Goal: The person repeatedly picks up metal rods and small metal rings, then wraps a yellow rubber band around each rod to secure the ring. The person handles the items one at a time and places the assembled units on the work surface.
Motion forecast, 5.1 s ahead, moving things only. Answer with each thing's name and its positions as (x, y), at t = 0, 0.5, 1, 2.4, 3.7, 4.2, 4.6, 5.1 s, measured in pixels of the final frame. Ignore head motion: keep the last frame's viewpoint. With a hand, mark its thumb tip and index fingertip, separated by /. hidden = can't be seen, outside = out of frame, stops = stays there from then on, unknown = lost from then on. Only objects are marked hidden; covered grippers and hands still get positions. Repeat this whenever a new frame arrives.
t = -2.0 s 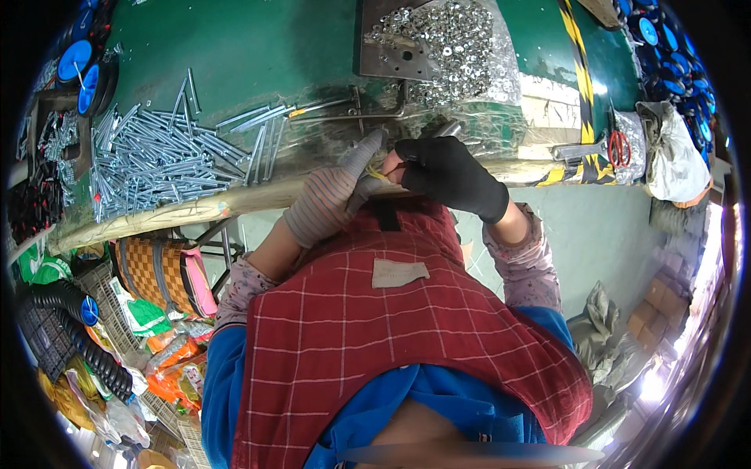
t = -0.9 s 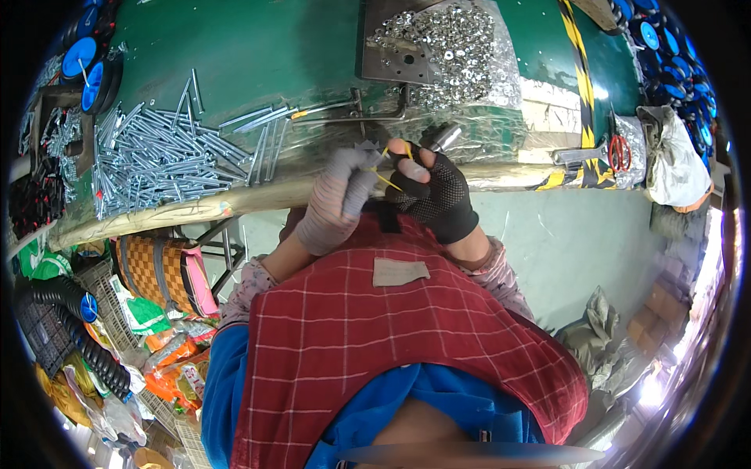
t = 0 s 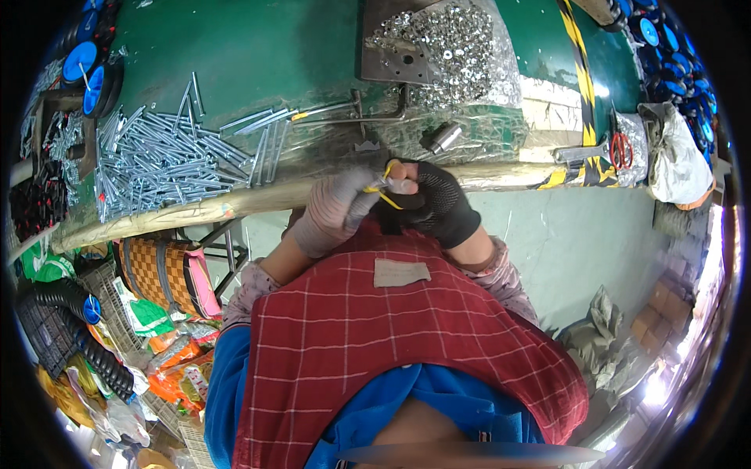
small bundle of steel bolts: (378, 179) (364, 154) (372, 178) (395, 169) (410, 76) (405, 73) (404, 70) (404, 67)
yellow rubber band: (383, 191) (365, 155) (387, 175) (403, 162) (409, 63) (405, 60) stops
left hand: (380, 197)/(377, 179) (363, 167)/(366, 148) (372, 188)/(377, 170) (384, 180)/(392, 171) (394, 100)/(401, 84) (396, 98)/(398, 76) stops
right hand: (410, 167)/(392, 171) (384, 181)/(365, 160) (449, 155)/(410, 141) (413, 153)/(408, 147) (411, 53)/(400, 51) (408, 53)/(399, 50) (415, 91)/(413, 72) (414, 92)/(415, 80)

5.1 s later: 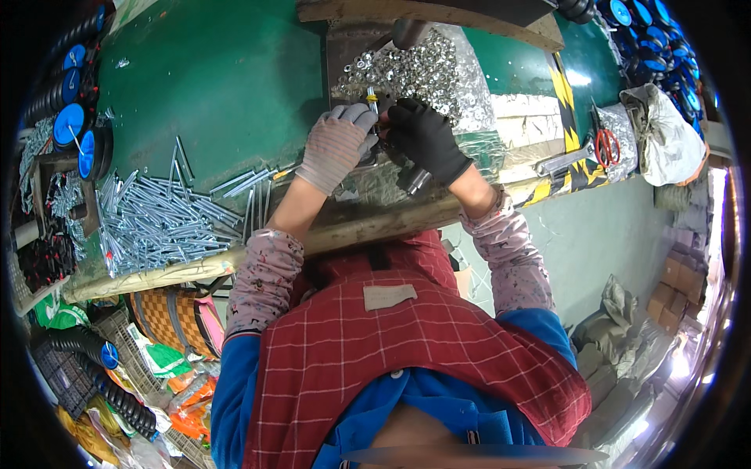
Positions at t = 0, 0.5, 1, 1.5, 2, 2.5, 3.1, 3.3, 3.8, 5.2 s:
small bundle of steel bolts: (373, 108) (380, 100) (377, 101) (374, 93) (372, 92) (374, 94) (373, 95) (373, 94) (373, 93) (370, 104)
right hand: (386, 133)/(386, 120) (386, 128)/(386, 115) (384, 97)/(382, 87) (382, 95)/(383, 87) (383, 122)/(389, 113) (383, 128)/(388, 119) (385, 125)/(387, 120) (387, 123)/(388, 121) (385, 128)/(384, 114) (372, 100)/(357, 93)

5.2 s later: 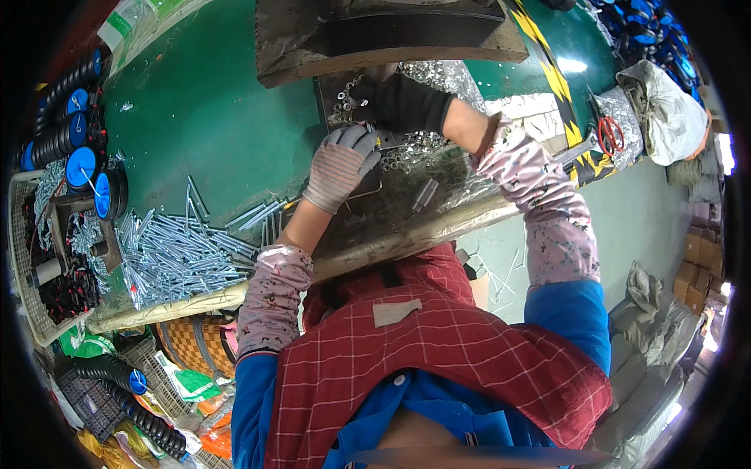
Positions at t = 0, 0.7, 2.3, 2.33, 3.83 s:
right hand: (370, 123)/(354, 118) (373, 122)/(360, 120) (375, 123)/(358, 115) (374, 122)/(358, 114) (429, 198)/(420, 185)

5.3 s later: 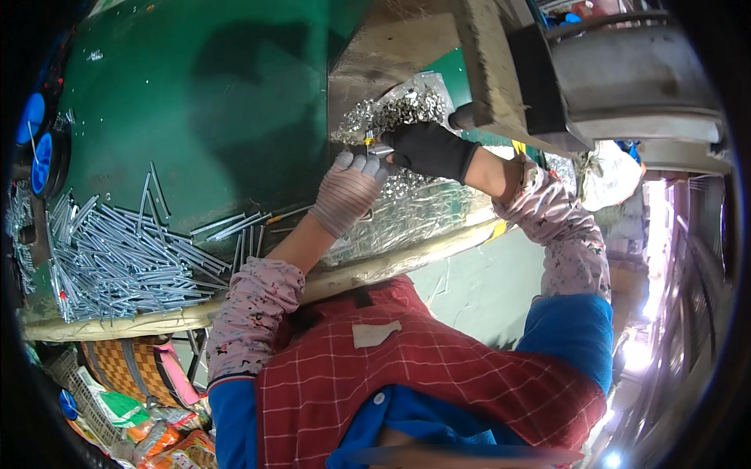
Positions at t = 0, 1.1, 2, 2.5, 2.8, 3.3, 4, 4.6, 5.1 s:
small bundle of steel bolts: (368, 143) (368, 142) (368, 143) (371, 143) (369, 142) (366, 141) (368, 147) (368, 160) (368, 172)
yellow rubber band: (368, 141) (367, 141) (369, 141) (371, 141) (370, 140) (368, 141) (367, 145) (368, 155) (369, 165)
short steel cylinder: (381, 150) (378, 149) (393, 145) (398, 149) (398, 149) (378, 148) (380, 152) hidden hidden
right hand: (388, 163)/(382, 146) (385, 159)/(378, 140) (403, 153)/(395, 135) (406, 158)/(400, 140) (402, 158)/(397, 139) (387, 156)/(381, 141) (389, 162)/(383, 143) (384, 155)/(378, 149) (380, 150)/(370, 144)

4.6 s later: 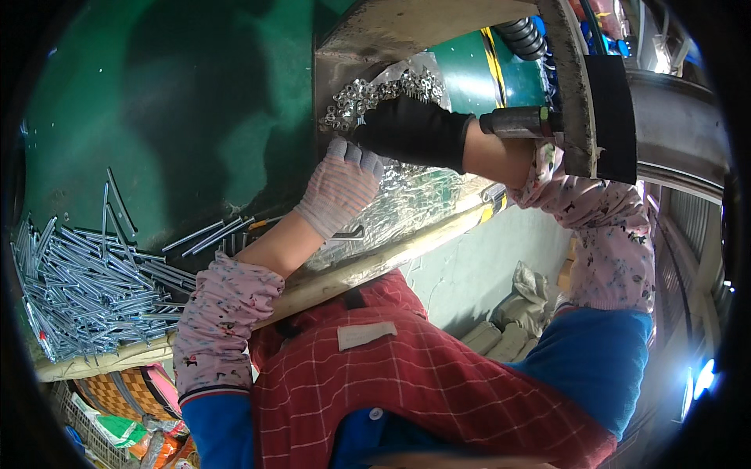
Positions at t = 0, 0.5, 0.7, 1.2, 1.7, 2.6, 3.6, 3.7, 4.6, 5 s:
small bundle of steel bolts: (359, 146) (362, 162) (363, 169) (363, 169) (363, 169) (375, 157) (352, 242) (341, 245) (394, 261) (393, 272)
yellow rubber band: (360, 142) (363, 154) (365, 160) (365, 160) (365, 160) (380, 161) (361, 238) (348, 240) (404, 261) (386, 281)
short steel cylinder: hidden hidden hidden hidden (367, 127) (386, 194) (378, 191) (380, 196) (382, 227) (384, 244)
left hand: (365, 172)/(363, 168) (356, 168)/(358, 159) (340, 163)/(351, 148) (338, 119)/(343, 101) (350, 126)/(356, 116) (348, 130)/(352, 125) (339, 250)/(336, 235) (333, 252)/(330, 235) (373, 261)/(368, 250) (386, 266)/(380, 258)
right hand: (378, 142)/(371, 135) (374, 136)/(362, 129) (370, 129)/(364, 122) (372, 128)/(360, 121) (386, 142)/(375, 126) (396, 200)/(397, 180) (384, 202)/(387, 182) (384, 214)/(386, 192) (397, 256)/(395, 231) (399, 261)/(398, 252)

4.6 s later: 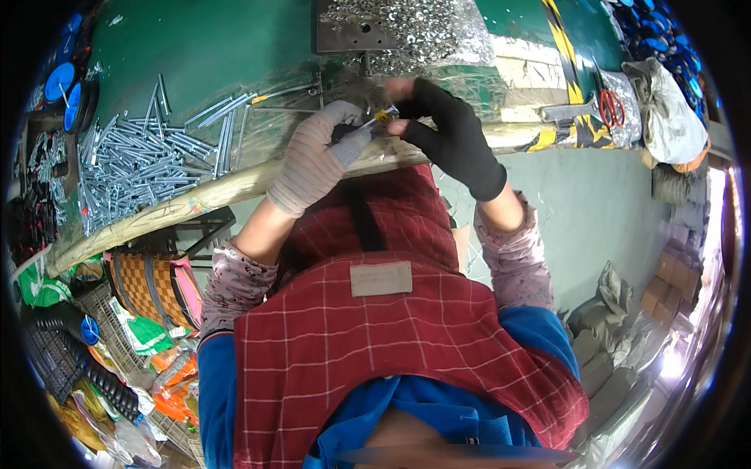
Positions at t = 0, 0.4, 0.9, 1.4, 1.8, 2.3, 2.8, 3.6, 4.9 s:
small bundle of steel bolts: (375, 121) (386, 146) (385, 119) (392, 120) (392, 118) (390, 120) (389, 122) (382, 120) (385, 144)
yellow rubber band: (383, 116) (369, 149) (368, 117) hidden hidden hidden hidden (374, 122) (374, 139)
left hand: (365, 134)/(363, 124) (389, 149)/(381, 138) (375, 128)/(370, 119) (379, 126)/(377, 121) (381, 121)/(376, 118) (382, 122)/(376, 117) (381, 126)/(374, 120) (384, 139)/(378, 120) (384, 148)/(385, 142)
right hand: (394, 130)/(392, 102) (405, 145)/(406, 136) (399, 121)/(399, 117) (396, 121)/(398, 115) (395, 116)/(396, 111) (394, 120)/(395, 114) (392, 119)/(394, 113) (401, 120)/(399, 112) (394, 155)/(400, 145)

